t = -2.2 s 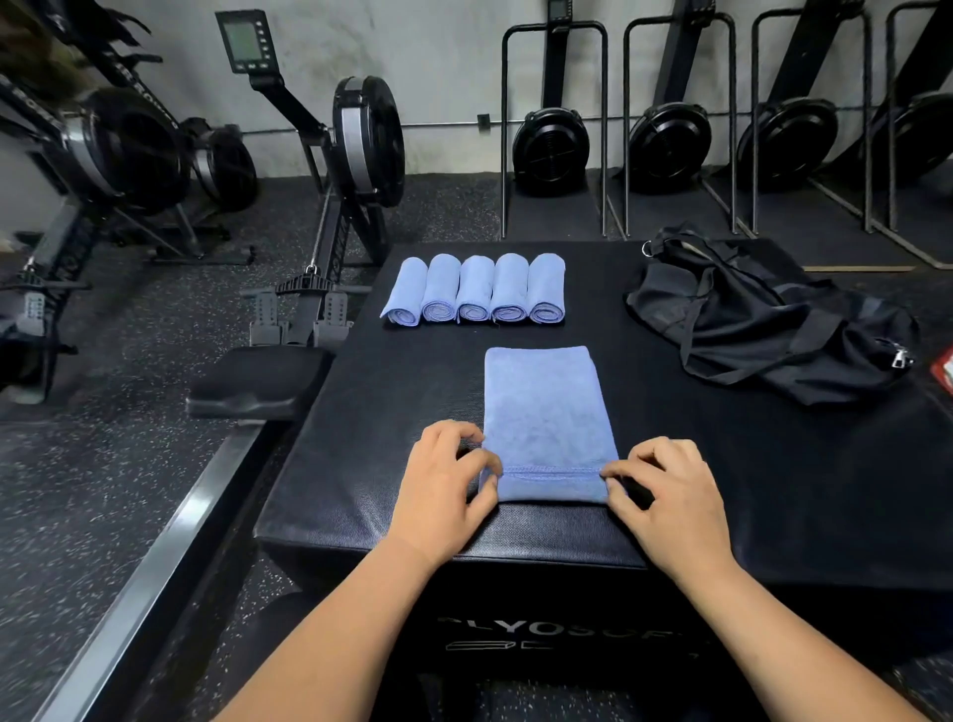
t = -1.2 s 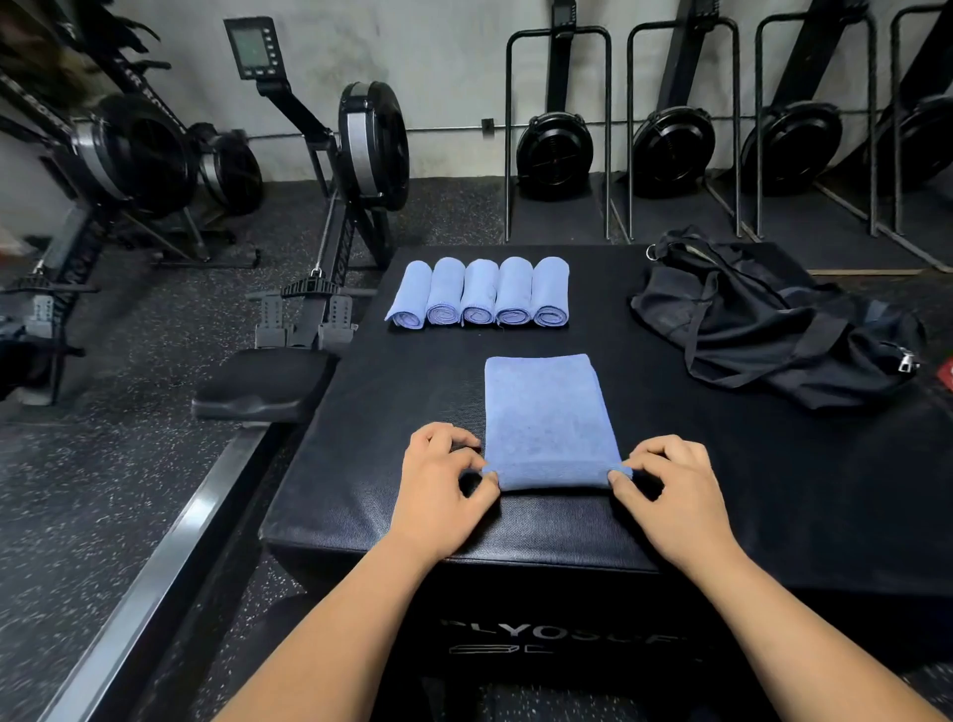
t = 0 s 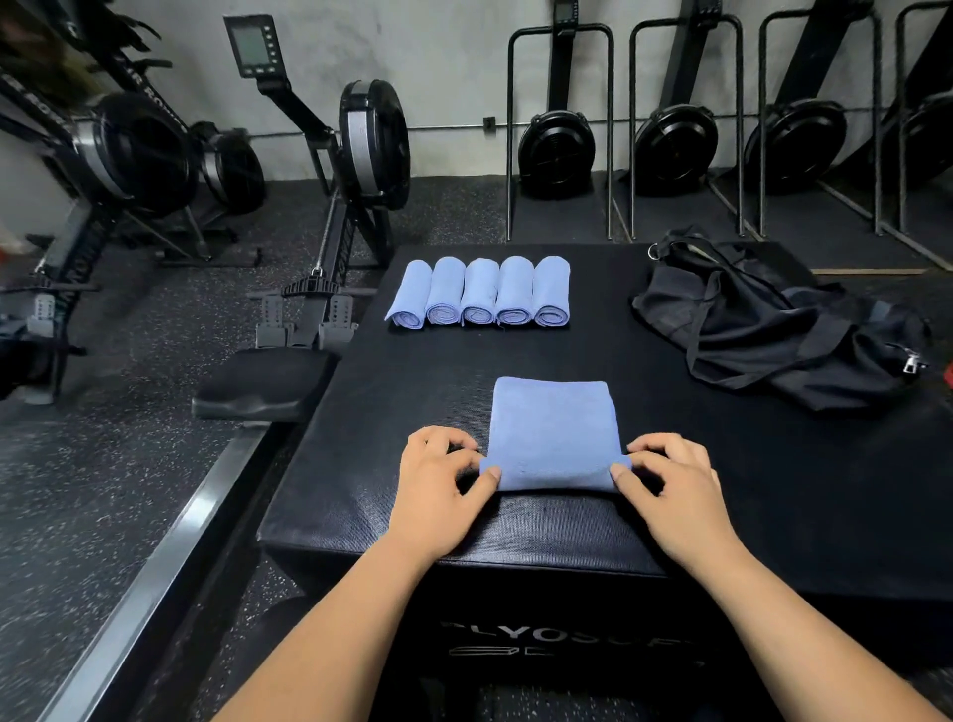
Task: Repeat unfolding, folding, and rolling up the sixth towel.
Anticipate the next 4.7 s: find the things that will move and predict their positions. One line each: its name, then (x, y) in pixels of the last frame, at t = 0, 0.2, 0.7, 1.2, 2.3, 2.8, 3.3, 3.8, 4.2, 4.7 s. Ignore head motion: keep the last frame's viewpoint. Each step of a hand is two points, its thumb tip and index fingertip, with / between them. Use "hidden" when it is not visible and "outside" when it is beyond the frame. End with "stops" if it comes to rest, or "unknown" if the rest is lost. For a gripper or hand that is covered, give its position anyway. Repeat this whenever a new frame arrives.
light blue towel: (555, 436) (557, 438) (557, 434) (557, 447) (559, 460) (560, 463) (574, 451) (598, 428) (604, 379) (596, 315)
left hand: (494, 467)/(481, 482) (496, 463)/(481, 470) (501, 467)/(493, 446) (493, 462)/(488, 467) (490, 458)/(487, 469) (494, 451)/(480, 448) (561, 482)/(554, 443) (582, 469)/(577, 418) (592, 424)/(585, 389) (546, 366)/(533, 334)
right hand: (616, 471)/(620, 479) (615, 475)/(628, 486) (626, 477)/(622, 465) (619, 480)/(623, 478) (611, 464)/(623, 476) (614, 463)/(607, 440) (600, 473)/(619, 484) (597, 486)/(617, 429) (606, 427)/(620, 381) (597, 353)/(615, 314)

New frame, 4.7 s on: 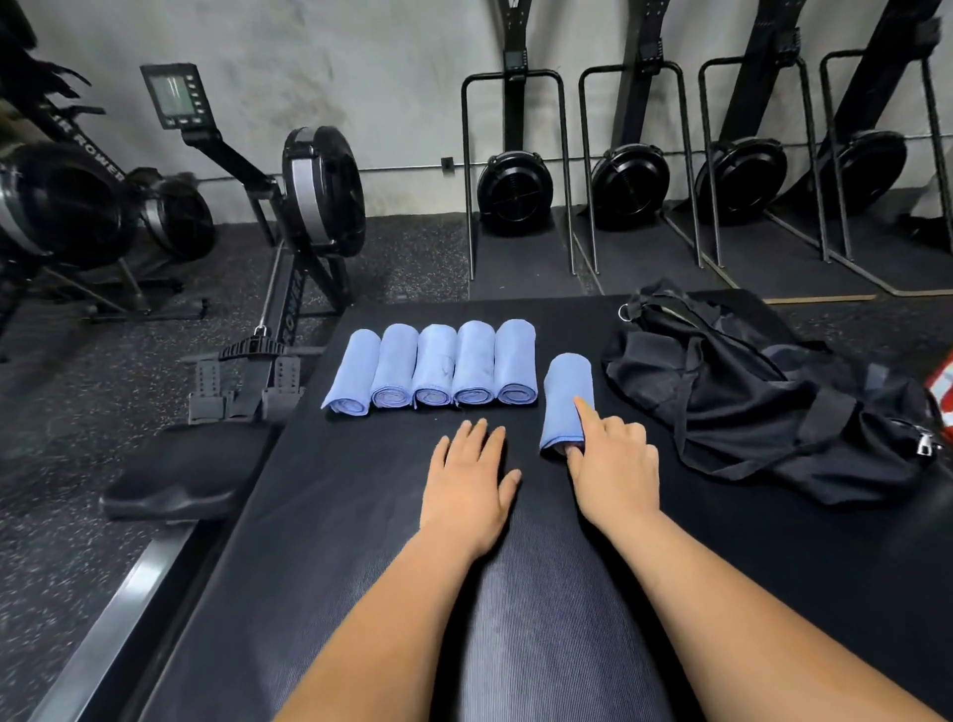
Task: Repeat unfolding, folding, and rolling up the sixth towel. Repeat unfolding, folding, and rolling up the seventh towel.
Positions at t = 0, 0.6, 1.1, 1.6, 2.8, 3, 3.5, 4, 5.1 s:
light blue towel: (567, 402) (556, 361) stops
left hand: (512, 467)/(496, 423) (518, 465)/(495, 427) (510, 486)/(497, 465) (383, 564)/(361, 514) outside outside outside outside outside
right hand: (572, 443)/(588, 396) (564, 398)/(571, 357) (536, 441)/(554, 388) (423, 542)/(438, 475) outside outside outside outside outside

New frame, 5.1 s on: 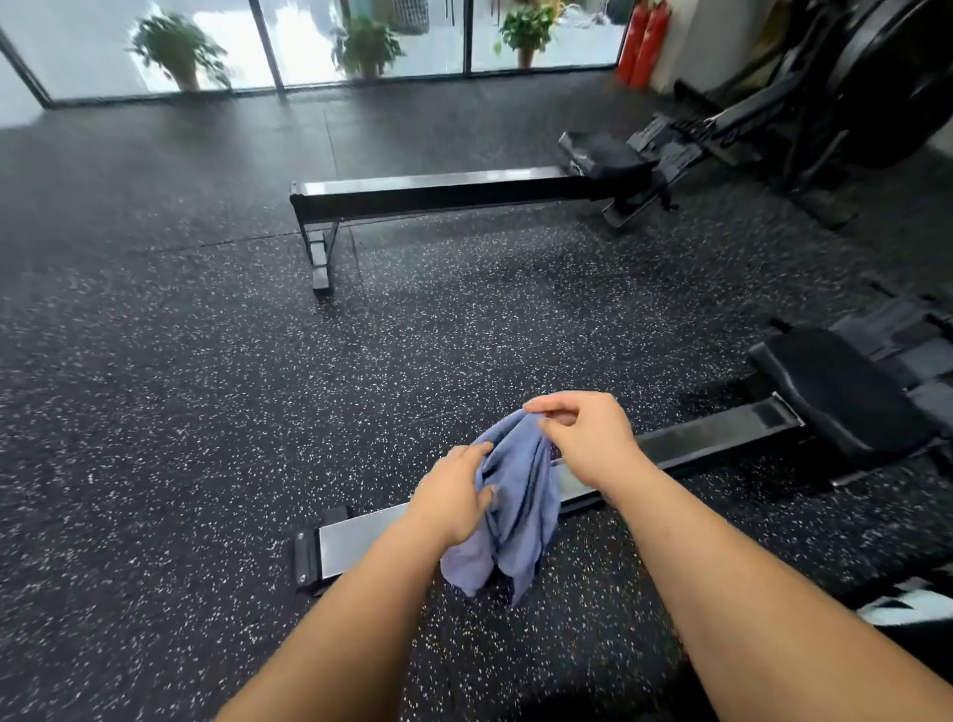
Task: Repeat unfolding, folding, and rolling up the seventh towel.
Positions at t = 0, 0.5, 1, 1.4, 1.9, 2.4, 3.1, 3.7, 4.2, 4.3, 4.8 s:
light blue towel with lettering: (509, 503) (549, 449) (716, 457) outside hidden outside outside outside outside outside outside
left hand: (490, 489)/(485, 445) (529, 446)/(525, 407) (704, 398)/(694, 395) outside unknown
right hand: (547, 424)/(527, 412) (612, 343)/(585, 316) outside/(906, 374) outside unknown

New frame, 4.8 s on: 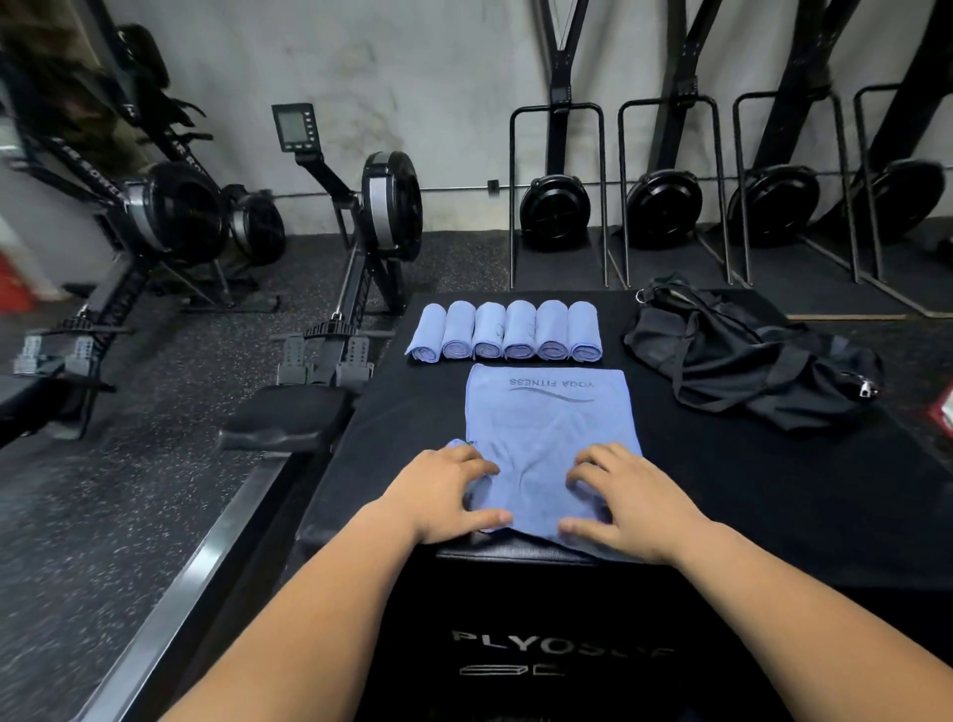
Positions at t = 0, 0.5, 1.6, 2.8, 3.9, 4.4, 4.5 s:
light blue towel with lettering: (541, 459) (533, 452) (547, 440) (558, 458) (564, 460) stops
left hand: (508, 517)/(495, 471) (478, 441)/(475, 431) (490, 447)/(481, 437) (491, 467)/(484, 449) (474, 396)/(475, 399) stops
right hand: (562, 525)/(571, 488) (609, 448)/(615, 439) (606, 443)/(612, 447) (644, 478)/(638, 457) (642, 395)/(641, 400) (630, 389)/(632, 393) (626, 392)/(631, 397)

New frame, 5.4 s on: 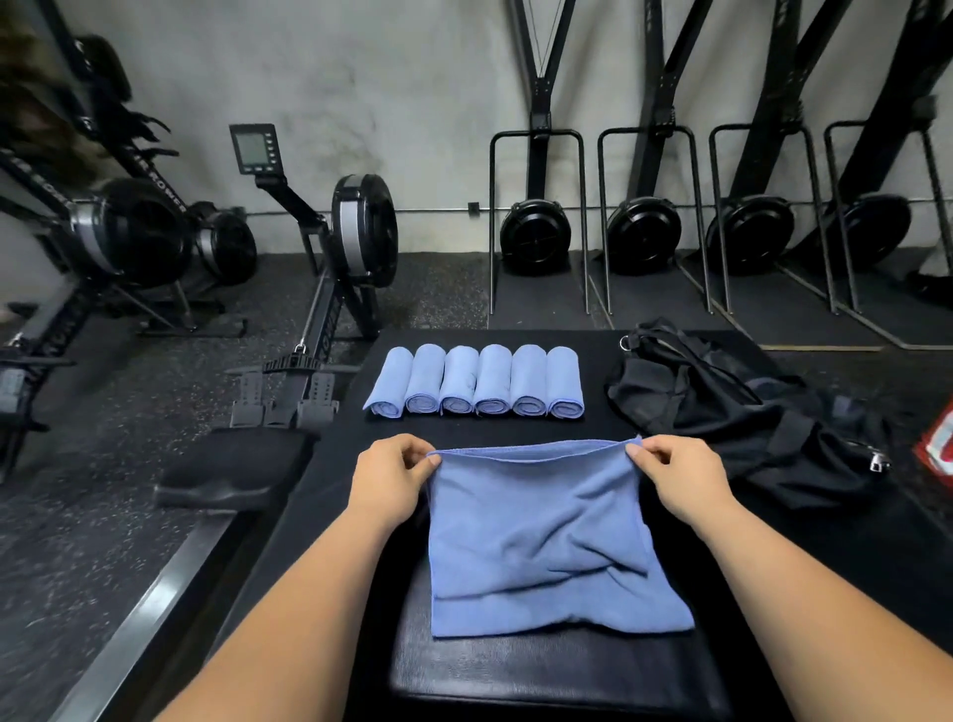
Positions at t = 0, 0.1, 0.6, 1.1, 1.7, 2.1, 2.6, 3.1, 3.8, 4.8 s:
light blue towel with lettering: (545, 539) (544, 533) (529, 403) (532, 440) (524, 439) (541, 563) (537, 596) (533, 571) (533, 561) (527, 583)
left hand: (437, 461)/(433, 462) (433, 449)/(428, 451) (382, 326)/(376, 329) (334, 269)/(323, 275) (331, 330)/(330, 338) (352, 365)/(353, 370) (415, 456)/(418, 456) (508, 528)/(473, 482) (513, 552)/(483, 497) (494, 718)/(495, 630)
right hand: (633, 452)/(636, 463) (640, 440)/(645, 452) (700, 322)/(697, 320) (720, 252)/(726, 249) (758, 318)/(749, 323) (725, 350)/(715, 353) (650, 453)/(643, 454) (550, 515)/(570, 476) (543, 541)/(556, 496) outside/(571, 637)

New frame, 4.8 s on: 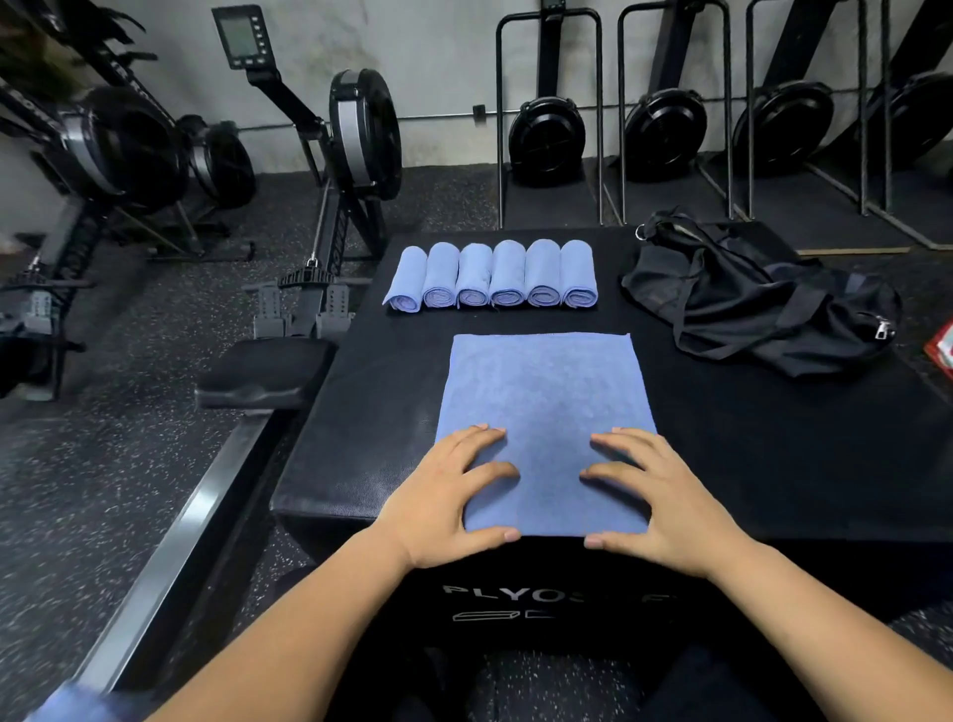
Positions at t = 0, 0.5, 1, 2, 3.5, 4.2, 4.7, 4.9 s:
light blue towel with lettering: (545, 432) (545, 420) (549, 415) (546, 449) (544, 397) (544, 404) (547, 424) (545, 428)
left hand: (518, 530)/(517, 470) (499, 502)/(495, 476) (473, 488)/(470, 484) (441, 500)/(428, 515) (453, 388)/(455, 367) (529, 392)/(508, 359) (539, 417)/(504, 373) (527, 428)/(502, 393)
right hand: (587, 540)/(583, 474) (609, 495)/(619, 490) (628, 472)/(636, 467) (673, 499)/(679, 499) (635, 380)/(628, 356) (546, 391)/(552, 360) (552, 413)/(564, 373) (549, 417)/(560, 377)

